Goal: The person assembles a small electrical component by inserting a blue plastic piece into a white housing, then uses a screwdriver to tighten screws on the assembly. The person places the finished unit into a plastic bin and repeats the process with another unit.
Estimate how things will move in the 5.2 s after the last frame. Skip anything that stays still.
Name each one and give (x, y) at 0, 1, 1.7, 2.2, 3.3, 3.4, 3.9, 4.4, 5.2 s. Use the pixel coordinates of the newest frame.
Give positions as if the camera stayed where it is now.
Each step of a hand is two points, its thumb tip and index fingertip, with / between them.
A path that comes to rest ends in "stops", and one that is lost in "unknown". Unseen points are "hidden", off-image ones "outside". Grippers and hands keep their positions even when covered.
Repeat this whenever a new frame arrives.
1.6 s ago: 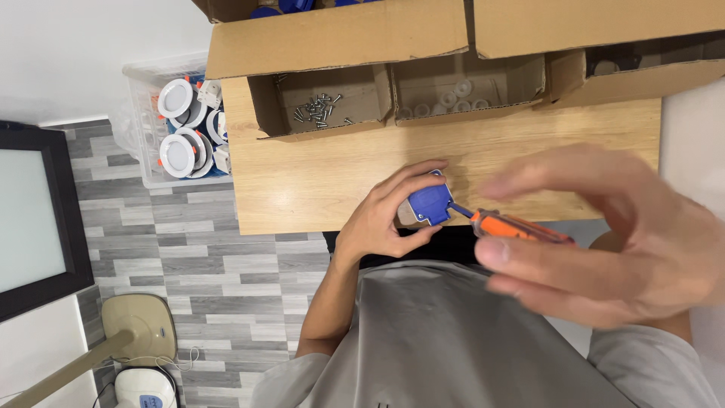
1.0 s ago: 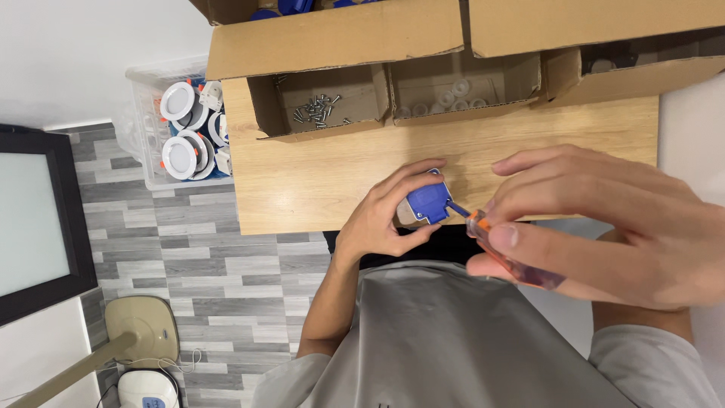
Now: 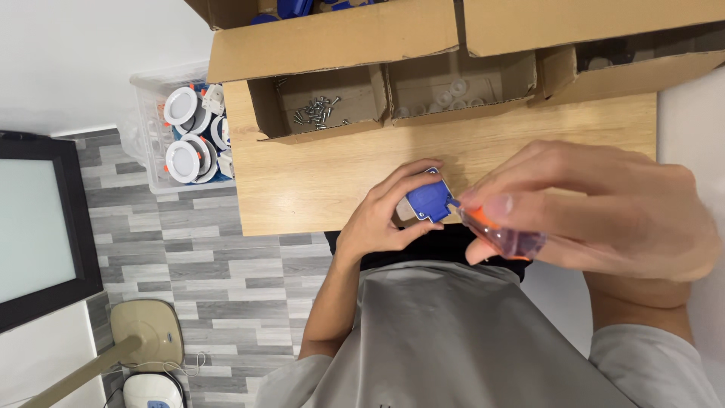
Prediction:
orange-handled screwdriver: (480, 221) (590, 222) (509, 147) (482, 151) (478, 163) (479, 165) (478, 164) (476, 159) (469, 152)
white socket housing with blue lid: (426, 199) (425, 212) (423, 206) (409, 195) (413, 203) (422, 206) (415, 198) (424, 200) (420, 206)
left hand: (444, 226)/(440, 178) (447, 237)/(437, 182) (442, 231)/(422, 176) (430, 225)/(407, 164) (434, 232)/(409, 174) (436, 235)/(410, 176) (426, 224)/(398, 155) (432, 234)/(409, 175) (430, 231)/(411, 178)
right hand: (485, 227)/(490, 201) (628, 228)/outside (556, 143)/(588, 128) (514, 165)/(533, 144) (505, 176)/(519, 161) (506, 177)/(519, 162) (503, 175)/(517, 160) (505, 172)/(517, 158) (499, 161)/(513, 149)

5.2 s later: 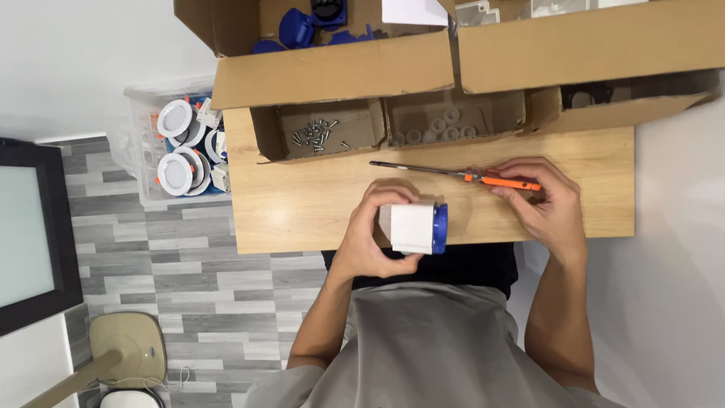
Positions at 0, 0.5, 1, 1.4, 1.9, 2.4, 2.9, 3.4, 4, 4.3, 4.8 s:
white socket housing with blue lid: (417, 228) (410, 225) (420, 224) (404, 219) (414, 220) (397, 218) (381, 223) (224, 219) (173, 181) (201, 174) hidden
left hand: (426, 252)/(409, 201) (428, 251)/(410, 190) (431, 255)/(401, 202) (421, 242)/(398, 183) (427, 245)/(398, 198) (421, 246)/(397, 181) (387, 259)/(364, 184) (185, 245)/(198, 180) (147, 180)/(162, 174) (180, 171)/(186, 169) (176, 135)/(180, 128)

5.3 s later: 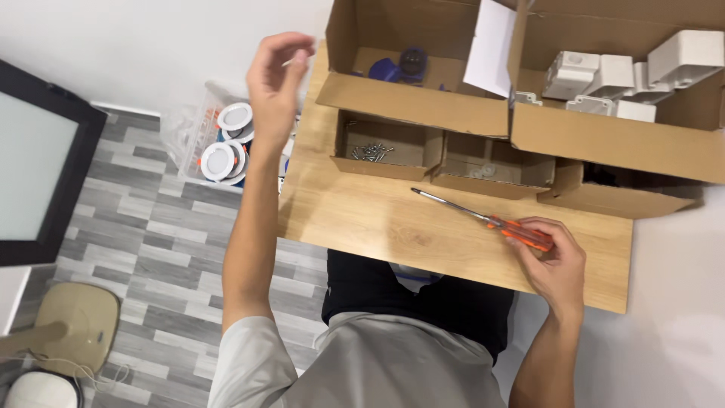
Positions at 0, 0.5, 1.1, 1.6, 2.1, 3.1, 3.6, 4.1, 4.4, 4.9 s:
blue socket insert with black core: (412, 65) hidden hidden (429, 39) (464, 251) (460, 247) stops
black rubber gasket: hidden hidden hidden hidden hidden hidden hidden (627, 227) (532, 261) (468, 252)
left hand: (303, 54)/(306, 43) (437, 56)/(440, 24) (428, 86)/(420, 51) (447, 58)/(461, 20) (476, 270)/(489, 236) (481, 261)/(472, 231) (481, 261)/(469, 230) (463, 265)/(447, 221) (449, 256)/(443, 229) (455, 267)/(455, 241)
right hand: (510, 238)/(522, 228) (516, 243)/(521, 234) (517, 243)/(523, 233) (535, 237)/(552, 226) (600, 174)/(605, 180) (602, 171)/(602, 167) (593, 167)/(585, 164) (655, 231)/(650, 231) (553, 266)/(566, 263) (482, 270)/(495, 261)

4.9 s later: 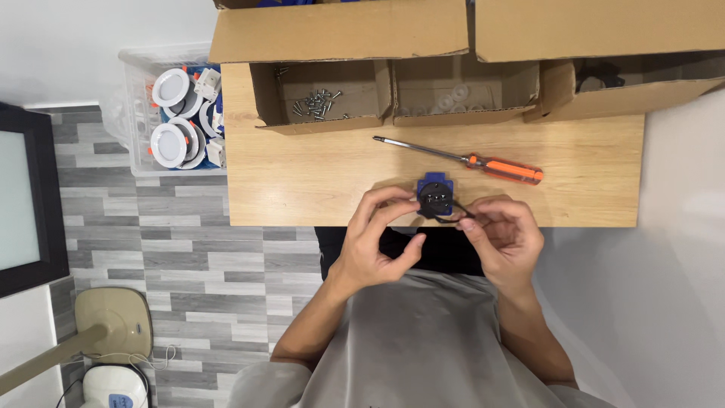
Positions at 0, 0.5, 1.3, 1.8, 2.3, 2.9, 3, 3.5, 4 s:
black rubber gasket: (444, 206) (439, 215) (439, 184) stops
left hand: (427, 231)/(422, 203) (435, 227)/(440, 219) (424, 200)/(430, 196) (424, 201)/(430, 199) (424, 204)/(430, 200) (429, 210)/(428, 195) (430, 210)/(429, 195) (430, 206)/(430, 199) (428, 204)/(430, 201)
right hand: (465, 219)/(479, 206) (456, 226)/(456, 225) (457, 201)/(452, 202) (454, 201)/(451, 202) (452, 200)/(451, 201) (455, 198)/(452, 199) (455, 198)/(452, 199) (454, 197)/(450, 197) (450, 201)/(450, 202)

